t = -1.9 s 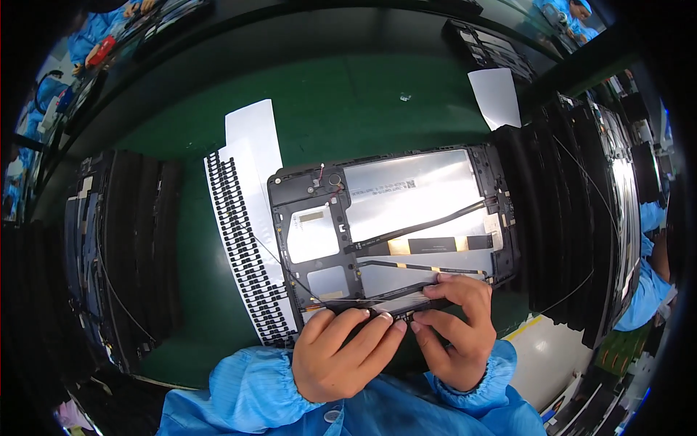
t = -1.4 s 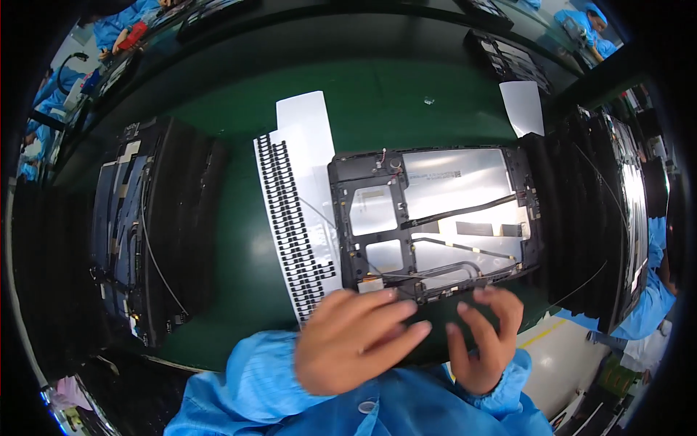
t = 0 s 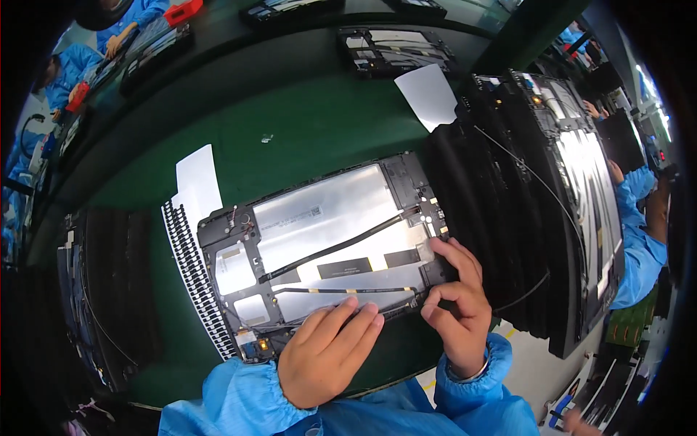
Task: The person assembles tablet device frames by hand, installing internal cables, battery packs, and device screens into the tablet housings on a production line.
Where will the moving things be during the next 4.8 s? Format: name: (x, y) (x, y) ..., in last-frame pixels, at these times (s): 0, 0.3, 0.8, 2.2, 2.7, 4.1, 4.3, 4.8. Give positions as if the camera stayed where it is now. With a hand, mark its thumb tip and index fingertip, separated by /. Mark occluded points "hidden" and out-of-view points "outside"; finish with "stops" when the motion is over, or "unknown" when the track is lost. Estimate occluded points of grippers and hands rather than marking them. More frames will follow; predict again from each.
black tablet frame with silver panel: (325, 253) (325, 249) (327, 247) (317, 260) (78, 299) (64, 300) stops
black tablet frame with silver panel: hidden hidden hidden hidden (311, 263) (311, 263) (280, 266) (292, 254)
white sheet of black stickers: (198, 283) (198, 283) (198, 283) (198, 283) (198, 283) (208, 306) (199, 282) (199, 282)
left hand: (354, 343)/(374, 322) (361, 347)/(374, 322) (389, 346)/(401, 324) (256, 338)/(198, 286) (113, 375)/(91, 376) (227, 325)/(218, 306) (295, 360)/(295, 348) (275, 316)/(287, 298)
right hand: (428, 311)/(429, 305) (426, 313)/(431, 306) (434, 316)/(441, 304) (432, 276)/(459, 230) (73, 216)/(79, 183) (275, 377)/(270, 374) (367, 352)/(373, 348) (350, 342)/(355, 339)

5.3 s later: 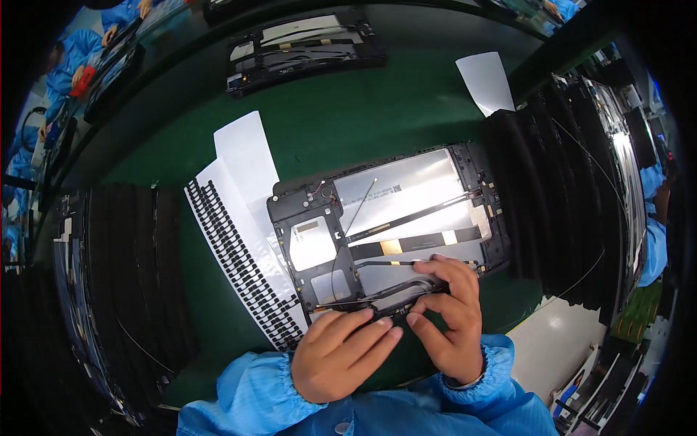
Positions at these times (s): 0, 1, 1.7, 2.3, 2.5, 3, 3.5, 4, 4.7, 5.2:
black tablet frame with silver panel: (387, 231) (386, 238) (394, 233) (399, 228) (399, 228) (406, 222) (398, 228) (402, 226) (397, 228) (57, 331)
white sheet of black stickers: (245, 267) (245, 267) (267, 286) (242, 267) stops
left hand: (372, 346)/(395, 334) (362, 360)/(385, 342) (326, 365)/(328, 346) (419, 323)/(436, 305) (419, 325)/(435, 306) (442, 328)/(456, 305) (443, 319)/(449, 302) (448, 319)/(452, 303) (327, 295)/(279, 259) outside/(106, 421)
right hand: (415, 319)/(420, 315) (420, 325)/(423, 315) (388, 367)/(393, 362) (486, 282)/(490, 282) (484, 283)/(487, 283) (488, 279)/(491, 278) (482, 287)/(487, 278) (479, 287)/(482, 279) (475, 239)/(490, 207) (101, 142)/(124, 83)

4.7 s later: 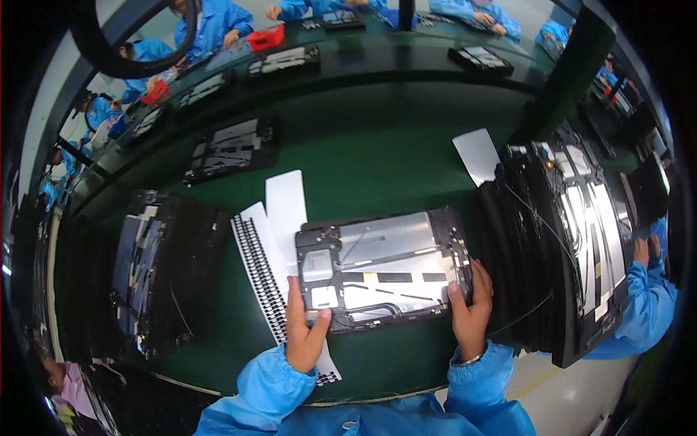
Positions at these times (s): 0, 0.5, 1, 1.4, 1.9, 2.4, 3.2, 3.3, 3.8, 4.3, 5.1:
black tablet frame with silver panel: (383, 270) (129, 267) stops
black tablet frame with silver panel: (231, 150) (231, 150) (231, 150) (217, 159) (280, 148) (293, 133) (376, 286) (376, 286) (376, 286) (370, 289) (369, 290)
left hand: (325, 310)/(297, 279) (170, 362)/(122, 346) (148, 353)/(133, 333) (195, 395)/(156, 402) (273, 177)/(224, 165) (271, 178)/(216, 146) (292, 323)/(285, 294) (291, 328)/(285, 295) (287, 323)/(283, 292) (337, 364)/(347, 356) (351, 375)/(364, 360)
right hand: (450, 288)/(468, 264) (209, 179)/(221, 148) (167, 182)/(169, 185) (238, 197)/(224, 175) (313, 158)/(309, 151) (348, 99)/(359, 103) (303, 336)/(300, 325) (296, 323)/(300, 312) (283, 321)/(288, 309) (386, 355)/(390, 352) (380, 353)/(384, 351)

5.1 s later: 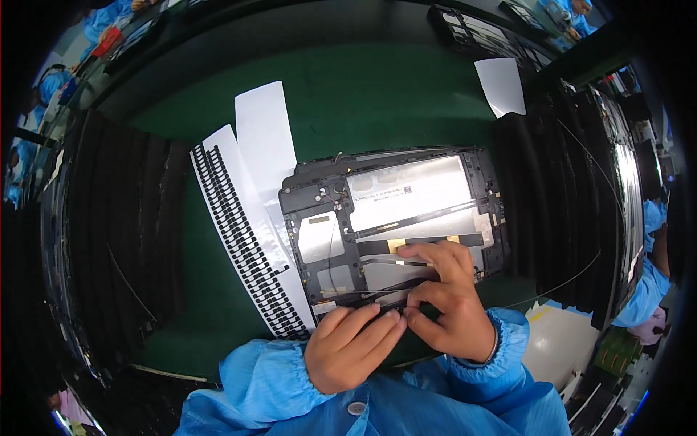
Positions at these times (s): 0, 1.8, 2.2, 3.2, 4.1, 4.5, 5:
black tablet frame with silver panel: (394, 231) (392, 230) (392, 230) (390, 231) (408, 208) (405, 216) (405, 216)
left hand: (378, 345)/(395, 324) (374, 333)/(391, 312) (373, 333)/(386, 313) (378, 328)/(392, 308) (362, 295)/(313, 237) (289, 308)/(277, 261) (278, 306)/(276, 260)
right hand: (412, 313)/(418, 310) (422, 316)/(426, 308) (414, 316)/(422, 312) (418, 313)/(415, 307) (494, 242)/(513, 230) (299, 301)/(301, 292) (286, 331)/(288, 325)

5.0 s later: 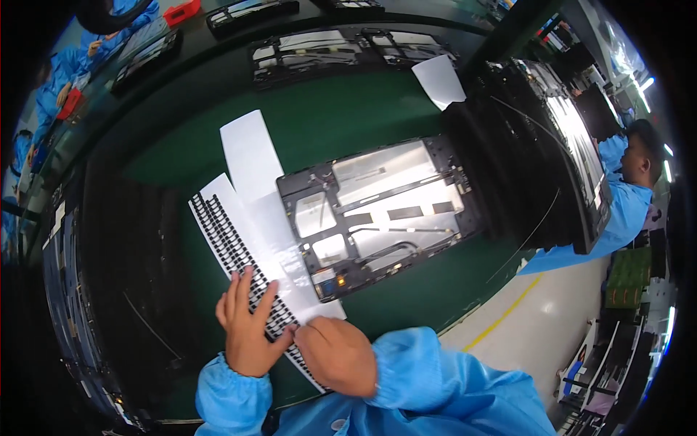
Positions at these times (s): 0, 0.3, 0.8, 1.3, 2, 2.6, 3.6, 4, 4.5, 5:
black tablet frame with silver panel: (376, 216) (376, 216) (378, 208) (371, 210) (386, 205) (381, 209) (155, 320) (45, 309) (79, 303) (68, 307)
black tablet frame with silver panel: (305, 54) (305, 54) (305, 54) (305, 54) (305, 54) (305, 54) (305, 54) (305, 54) (305, 54) (169, 114)
black tablet frame with silver panel: (405, 47) (405, 47) (405, 47) (405, 47) (405, 47) (405, 47) (405, 47) (405, 47) (405, 47) (278, 56)
left hand: (287, 329)/(274, 285) (377, 329)/(389, 294) (394, 306)/(411, 276) (424, 292)/(430, 271) (437, 286)/(446, 264) (376, 298)/(389, 262) outside/(124, 412) outside/(80, 424) (128, 415)/(107, 405) (158, 146)/(143, 175)
right hand: (301, 346)/(302, 338) (471, 255)/(473, 248) (455, 255)/(457, 250) (449, 255)/(452, 251) (459, 255)/(459, 248) (465, 243)/(473, 219) (382, 297)/(361, 139) (57, 170)/(67, 126) (66, 180)/(76, 166) (272, 75)/(275, 74)

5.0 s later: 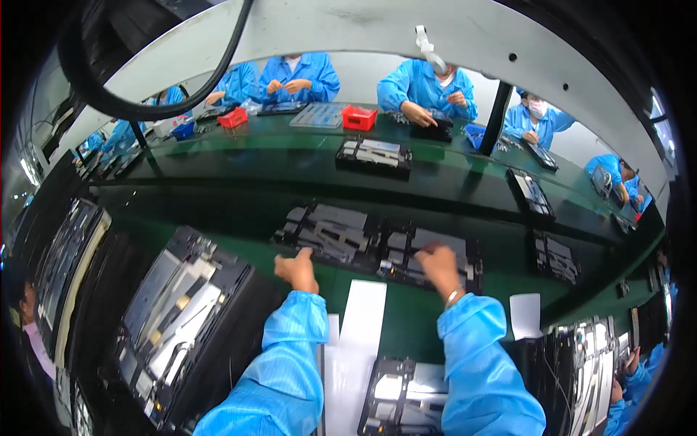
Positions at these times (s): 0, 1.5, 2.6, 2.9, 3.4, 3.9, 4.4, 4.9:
black tablet frame with silver panel: (330, 232) (397, 271) hidden hidden hidden hidden hidden hidden
black tablet frame with silver panel: (430, 259) (407, 240) (436, 383) (438, 397) (447, 382) (432, 397) stops
white sheet of black stickers: (329, 376) (329, 376) (329, 376) (329, 376) (329, 376) (319, 387) stops
left hand: (308, 248)/(283, 254) (380, 258)/(376, 255) (370, 404)/(359, 371) (370, 420)/(361, 388) (363, 411)/(356, 367) outside/(328, 417) outside outside
right hand: (418, 254)/(420, 252) (448, 255)/(451, 252) (501, 409)/(511, 373) (499, 422)/(513, 386) (510, 429)/(536, 387) outside outside outside

